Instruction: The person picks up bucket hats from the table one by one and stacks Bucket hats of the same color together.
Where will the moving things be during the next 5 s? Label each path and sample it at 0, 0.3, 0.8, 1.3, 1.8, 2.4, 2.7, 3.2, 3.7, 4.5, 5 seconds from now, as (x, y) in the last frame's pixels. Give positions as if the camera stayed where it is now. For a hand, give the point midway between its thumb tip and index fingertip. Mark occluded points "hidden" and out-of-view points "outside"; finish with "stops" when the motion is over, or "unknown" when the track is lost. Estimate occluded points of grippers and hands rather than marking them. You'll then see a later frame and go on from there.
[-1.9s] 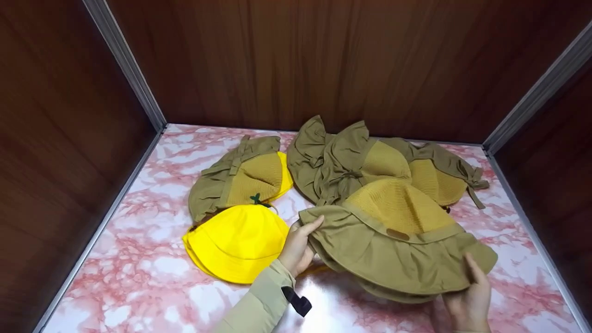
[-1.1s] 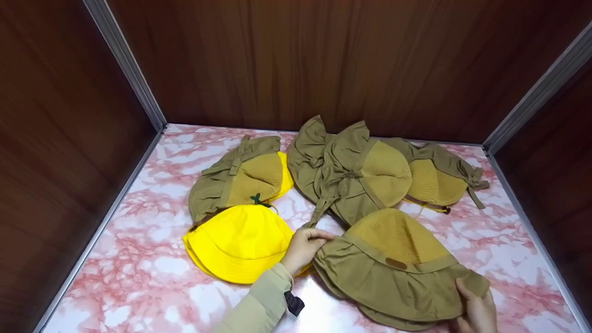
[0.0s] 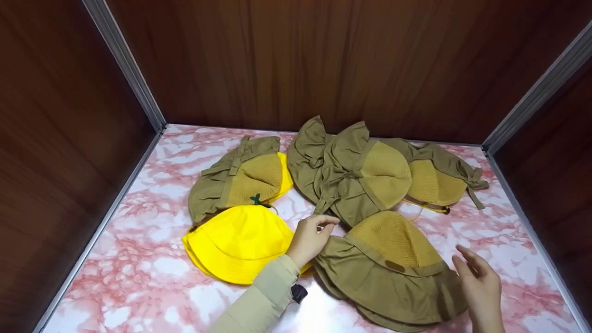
left hand: (341, 220) (350, 213) (353, 204) (349, 214) (352, 217) (349, 216) (349, 213) (349, 203) (345, 197) (363, 207) (370, 217)
right hand: (461, 246) (446, 225) (422, 192) (400, 197) (395, 205) (399, 209) (395, 207) (394, 210) (392, 211) (402, 202) (395, 208)

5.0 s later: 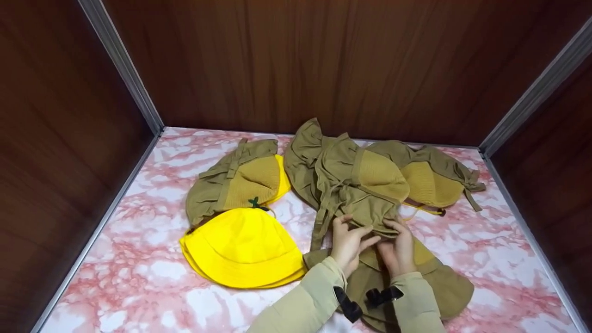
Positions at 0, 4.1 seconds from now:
khaki ruffled bucket hat with ties: (361, 186) (368, 201)
left hand: (367, 219) (346, 210)
right hand: (392, 211) (413, 223)

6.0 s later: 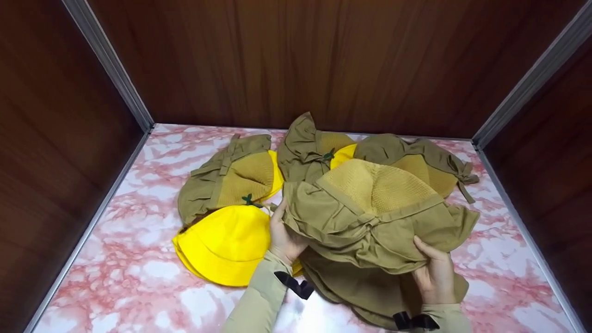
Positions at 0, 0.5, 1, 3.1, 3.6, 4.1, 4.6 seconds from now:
khaki ruffled bucket hat with ties: (377, 216) (376, 220) (375, 230) (393, 260) (390, 265) stops
left hand: (301, 189) (311, 195) (312, 199) (324, 229) (321, 210) (388, 229) (385, 240)

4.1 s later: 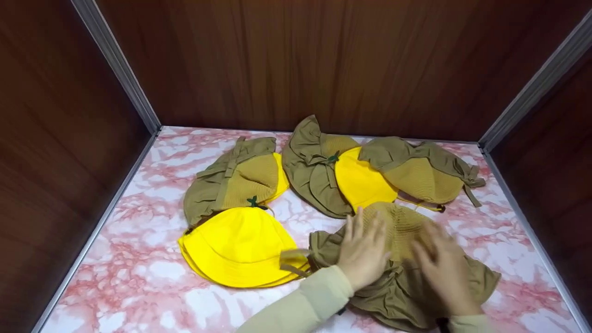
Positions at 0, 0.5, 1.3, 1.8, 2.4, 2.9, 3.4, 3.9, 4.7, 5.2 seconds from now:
khaki bucket hat with ribbon bow: (230, 179) (230, 179) (230, 179) (230, 179) (230, 179) (230, 179) (232, 179) (236, 178) (247, 170) (289, 160)
right hand: (424, 229) (394, 236) (387, 239) (386, 239) (387, 238) (387, 239) (389, 236) (392, 227) (366, 213) (362, 203)

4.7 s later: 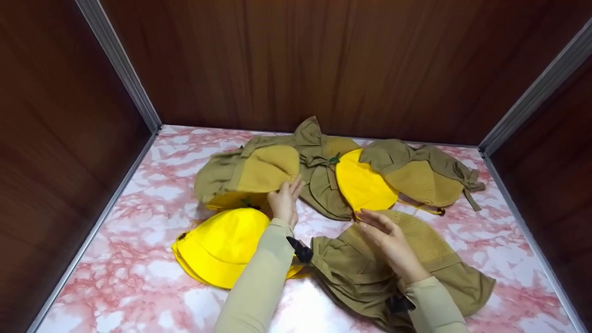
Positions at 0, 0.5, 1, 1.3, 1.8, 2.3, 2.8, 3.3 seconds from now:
khaki bucket hat with ribbon bow: (248, 170) (291, 161) (348, 176) (361, 180) (368, 186) (376, 192) (373, 189) (370, 187)
left hand: (292, 176) (334, 193) (360, 223) (361, 226) (364, 216) (362, 203) (360, 205) (351, 204)
right hand: (366, 216) (363, 205) (381, 193) (383, 194) (381, 196) (374, 204) (372, 212) (387, 219)

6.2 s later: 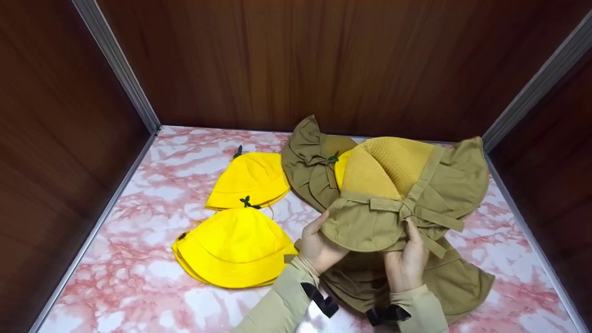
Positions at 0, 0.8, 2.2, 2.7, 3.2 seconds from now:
khaki bucket hat with ribbon bow: (403, 191) (390, 192) (388, 203) (389, 207) (394, 225)
right hand: (410, 210) (402, 209) (447, 217) unknown

